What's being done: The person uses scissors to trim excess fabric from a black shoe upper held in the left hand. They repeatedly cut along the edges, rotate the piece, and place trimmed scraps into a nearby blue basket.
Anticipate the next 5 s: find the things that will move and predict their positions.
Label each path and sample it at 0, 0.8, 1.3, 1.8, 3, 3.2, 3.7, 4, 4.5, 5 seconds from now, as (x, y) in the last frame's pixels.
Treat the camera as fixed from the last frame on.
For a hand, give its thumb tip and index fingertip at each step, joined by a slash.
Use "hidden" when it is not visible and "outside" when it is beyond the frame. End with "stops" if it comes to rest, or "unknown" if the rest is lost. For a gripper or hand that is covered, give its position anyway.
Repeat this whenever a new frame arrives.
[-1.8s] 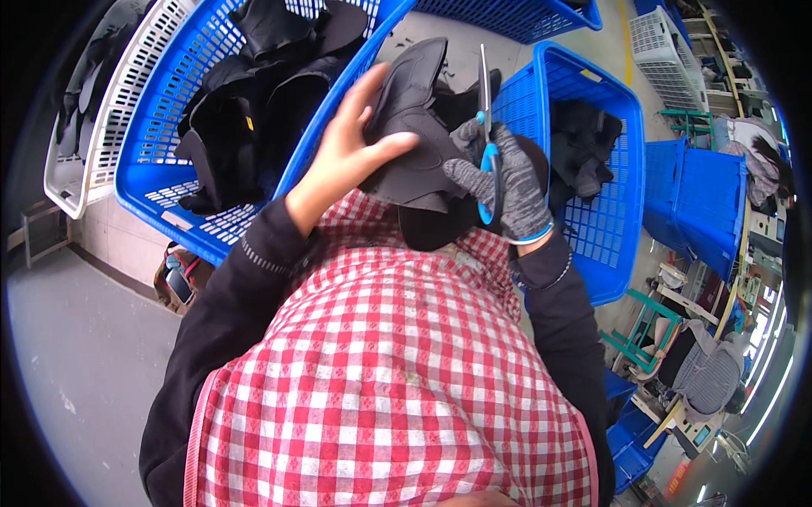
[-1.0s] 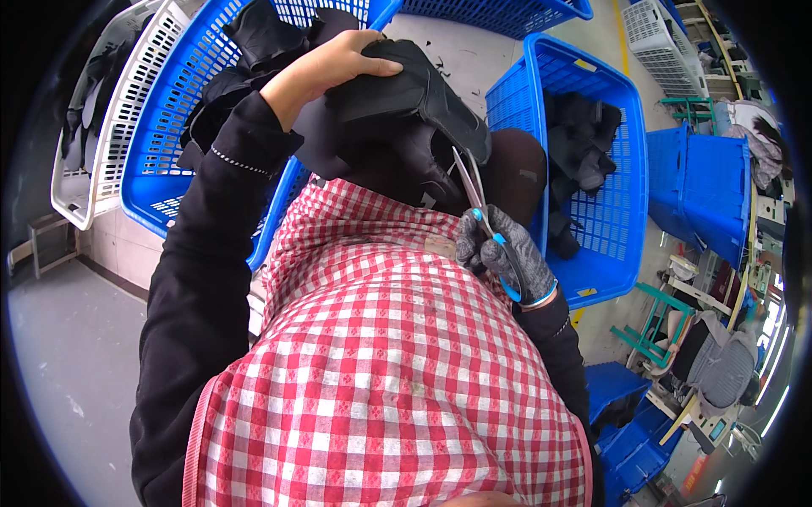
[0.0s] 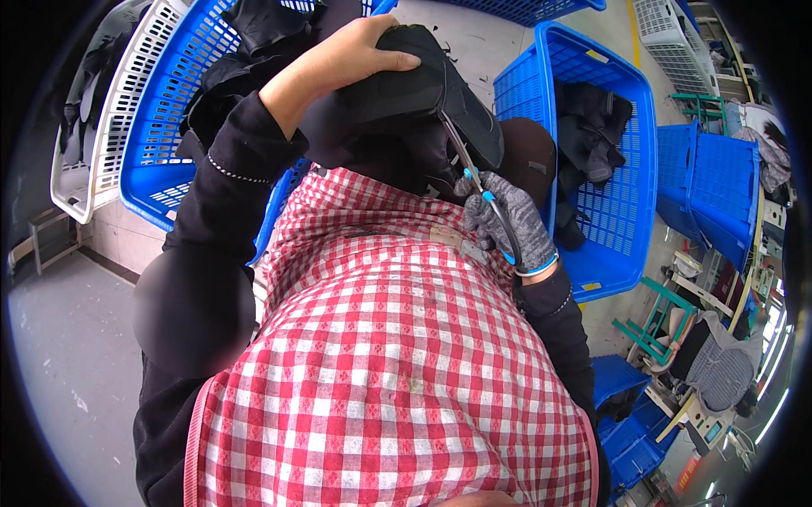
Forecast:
blue-handled scissors: (472, 175) (464, 172) (457, 173) (511, 175) (552, 139) (557, 149) (494, 107) (553, 118) (497, 161) (491, 161)
black shoe upper: (421, 99) (417, 98) (411, 97) (407, 95) (455, 48) (446, 78) (436, 93) (435, 89) (444, 105) (443, 108)
left hand: (416, 64)/(401, 34) (412, 64)/(404, 30) (409, 67)/(397, 30) (398, 57)/(380, 27) (428, 83)/(445, 68) (432, 131)/(449, 119) (434, 146)/(445, 123) (420, 135)/(431, 116) stops
right hand: (473, 189)/(460, 184) (473, 185)/(450, 189) (452, 201)/(445, 189) (497, 203)/(485, 176) (479, 168)/(515, 128) (486, 164)/(526, 131) (475, 128)/(497, 86) (527, 141)/(524, 112) (488, 190)/(489, 157) (480, 184)/(491, 153)

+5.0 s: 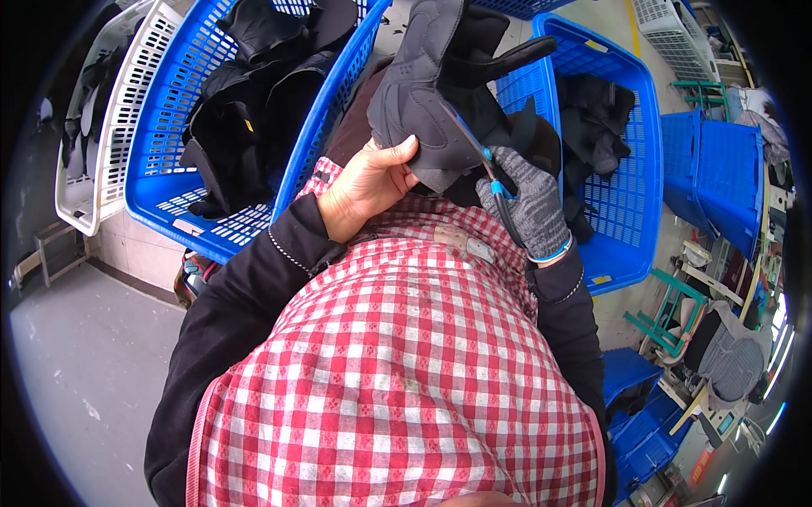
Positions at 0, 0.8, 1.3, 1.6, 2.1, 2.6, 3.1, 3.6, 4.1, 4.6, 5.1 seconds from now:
blue-handled scissors: (488, 160) (483, 151) (504, 157) (497, 157) (654, 222) (588, 253) (581, 195) (752, 250) (720, 182) (713, 267) (654, 273)
black shoe upper: (438, 108) (438, 99) (387, 88) (380, 91) (292, 11) (306, 1) stops
black shoe upper: hidden hidden hidden hidden hidden (554, 223) (561, 215) (669, 255) (602, 236) (645, 205) (601, 244)
left hand: (412, 139)/(425, 120) (411, 137)/(425, 120) (305, 101)/(320, 91) (297, 107)/(318, 101) (198, 69)/(224, 54) (165, 97)/(143, 98) (239, 46)/(227, 22) (720, 217)/(778, 277) (568, 196)/(609, 158) (626, 156)/(654, 131) (594, 275)/(623, 253)
right hand: (478, 184)/(488, 151) (475, 173)/(484, 148) (485, 180)/(477, 166) (469, 188)/(470, 163) (657, 223)/(641, 196) (574, 247)/(590, 245) (580, 201)/(586, 198) (745, 250)/(742, 229) (722, 174)/(705, 155) (704, 270)/(706, 244) (634, 287)/(635, 261)

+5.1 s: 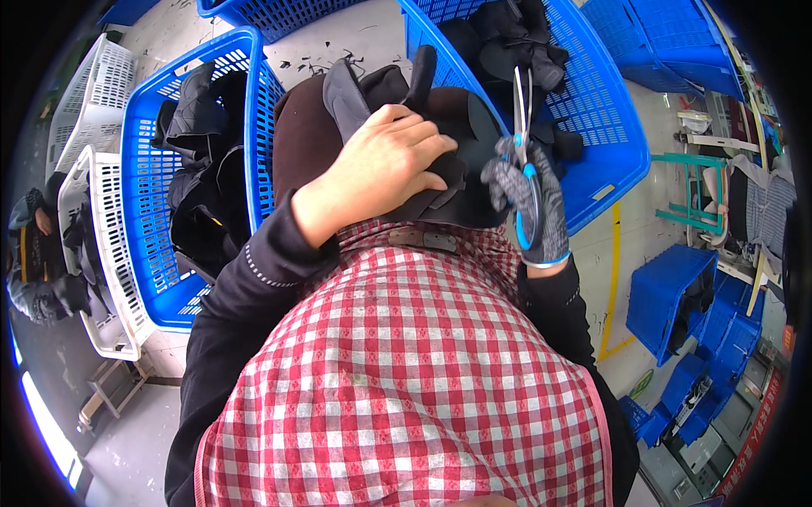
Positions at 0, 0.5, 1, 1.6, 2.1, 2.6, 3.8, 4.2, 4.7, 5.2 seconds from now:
blue-handled scissors: (523, 146) (476, 171) (479, 165) (479, 162) (479, 161) (472, 167) (458, 161) (464, 159) (458, 144) (452, 136)
black shoe upper: (425, 152) (420, 139) (420, 136) (422, 134) (419, 136) (409, 137) (384, 135) (382, 132) (378, 126) (376, 122)
left hand: (433, 180)/(446, 148) (442, 128)/(441, 115) (449, 119)/(447, 108) (454, 117)/(451, 102) (449, 118)/(449, 102) (441, 125)/(440, 107) (411, 152)/(395, 109) (410, 148)/(368, 55) (414, 144)/(350, 47) (415, 142)/(336, 49)
right hand: (499, 169)/(498, 147) (450, 202)/(461, 172) (458, 200)/(459, 162) (452, 191)/(459, 163) (455, 190)/(462, 163) (456, 198)/(455, 169) (456, 198)/(441, 174) (458, 194)/(453, 170) (455, 177)/(453, 148) (447, 166)/(446, 133)

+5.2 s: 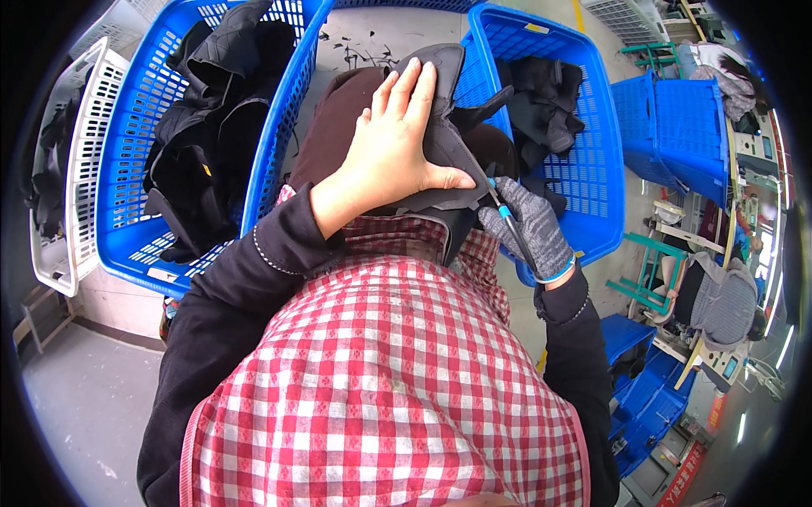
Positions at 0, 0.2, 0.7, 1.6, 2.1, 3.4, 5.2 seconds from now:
blue-handled scissors: (492, 190) (494, 193) (493, 182) (493, 173) (491, 177) (458, 207) (448, 187)
black shoe upper: (438, 152) (436, 151) (436, 151) (438, 149) (438, 146) (402, 88) (399, 86)
left hand: (461, 184)/(435, 66) (461, 183)/(426, 65) (461, 182)/(426, 64) (460, 180)/(429, 64) (459, 180)/(428, 65) (403, 62)/(400, 35) (382, 71)/(381, 38)
right hand: (480, 215)/(486, 184) (479, 215)/(483, 189) (485, 204)/(491, 177) (492, 197)/(497, 167) (484, 198)/(493, 166) (458, 243)/(440, 202) (453, 208)/(432, 199)

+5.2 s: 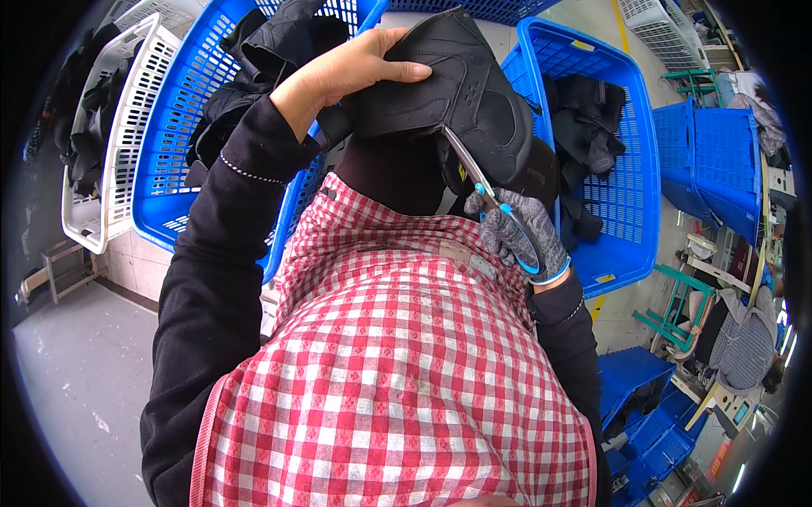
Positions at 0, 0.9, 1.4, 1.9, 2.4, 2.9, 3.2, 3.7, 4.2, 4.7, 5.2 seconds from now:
blue-handled scissors: (485, 190) (492, 157) (489, 162) (483, 167) (481, 159) (480, 160) (483, 182) (543, 178) (539, 179) (552, 182) (577, 172)
black shoe upper: (447, 91) (450, 72) (454, 73) (454, 73) (464, 76) (465, 78) (474, 86) (479, 96) (457, 98) (486, 82) (477, 97)
left hand: (432, 75)/(432, 44) (438, 49)/(435, 42) (445, 50)/(440, 36) (442, 57)/(443, 35) (408, 95)/(443, 67) (395, 91)/(429, 76) (405, 83)/(437, 71) (420, 100)/(444, 83) (441, 125)/(432, 142) (407, 80)/(436, 66) (471, 65)/(506, 46)
right hand: (488, 210)/(469, 201) (494, 181)/(487, 158) (502, 173)/(475, 179) (495, 180)/(470, 185) (486, 176)/(468, 170) (475, 185)/(469, 169) (485, 207)/(485, 177) (530, 167)/(519, 144) (514, 179)/(508, 153) (547, 167)/(537, 141) (578, 172)/(561, 153)

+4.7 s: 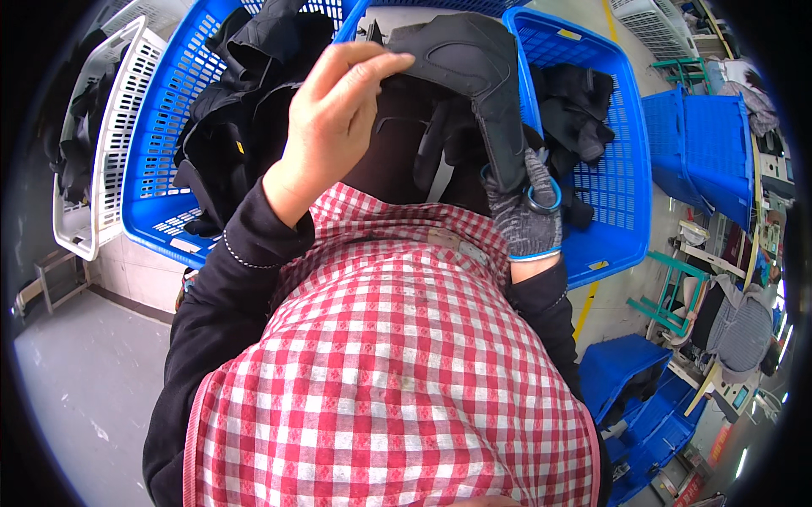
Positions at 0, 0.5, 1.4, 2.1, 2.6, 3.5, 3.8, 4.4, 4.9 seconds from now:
blue-handled scissors: (539, 175) (565, 164) (503, 201) (504, 193) (506, 188) (510, 180) (511, 179) (504, 184) (503, 181)
black shoe upper: (469, 76) (460, 92) (443, 132) stops
left hand: (387, 77)/(416, 61) (452, 59)/(489, 38) (427, 112)/(436, 87) (428, 113)/(432, 92) (426, 113)/(428, 94) (424, 111)/(427, 92) (423, 108)/(429, 87) (431, 115)/(432, 82) (430, 118)/(430, 84)
right hand: (534, 160)/(523, 134) (565, 165)/(547, 146) (512, 222)/(487, 212) (521, 199)/(495, 205) (512, 209)/(499, 193) (509, 206)/(503, 191) (509, 208)/(503, 199) (515, 188)/(497, 195) (503, 204)/(497, 195)

